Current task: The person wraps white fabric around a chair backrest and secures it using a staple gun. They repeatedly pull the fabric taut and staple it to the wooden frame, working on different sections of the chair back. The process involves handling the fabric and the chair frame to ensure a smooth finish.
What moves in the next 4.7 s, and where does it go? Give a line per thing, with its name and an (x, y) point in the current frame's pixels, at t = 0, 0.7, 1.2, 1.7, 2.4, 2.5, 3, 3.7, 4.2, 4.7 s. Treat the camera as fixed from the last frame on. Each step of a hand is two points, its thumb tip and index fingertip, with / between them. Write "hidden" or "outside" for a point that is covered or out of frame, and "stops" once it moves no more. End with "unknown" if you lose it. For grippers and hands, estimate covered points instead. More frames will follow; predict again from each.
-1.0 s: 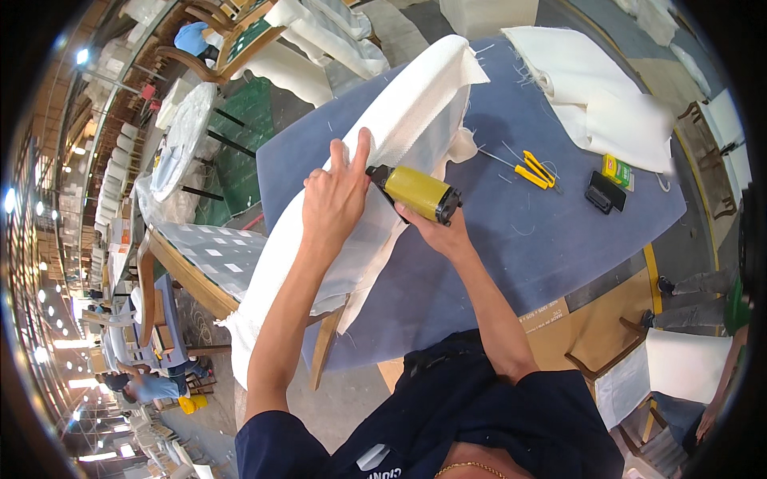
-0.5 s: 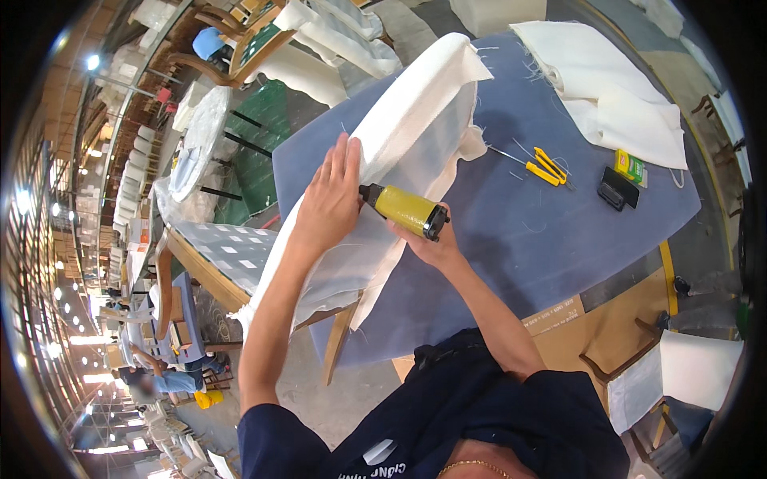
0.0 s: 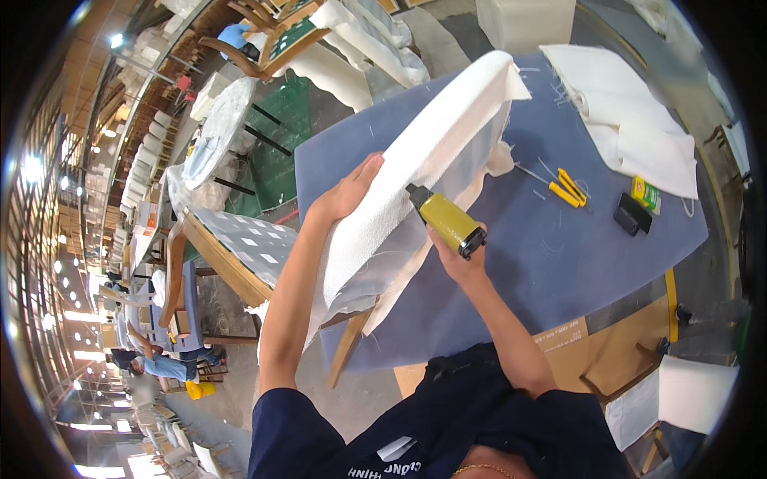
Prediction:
yellow and black pneumatic staple gun: (446, 220) (394, 235) (468, 239) (484, 269) (483, 267) (479, 267) (491, 273) (453, 228) (446, 235) (449, 236)
left hand: (379, 162)/(375, 158) (371, 209)/(391, 168) (412, 226)/(348, 137) (380, 131)/(379, 50) (358, 163)/(371, 155) (352, 167)/(367, 159) (373, 161)/(381, 156) (369, 165)/(380, 170) (390, 210)/(372, 175) (379, 219)/(379, 176)
right hand: (427, 230)/(431, 226) (395, 255)/(406, 234) (465, 257)/(470, 240) (477, 288)/(481, 262) (473, 284)/(479, 262) (476, 283)/(480, 261) (492, 293)/(497, 265) (434, 246)/(438, 242) (430, 246)/(432, 244) (428, 256)/(430, 253)

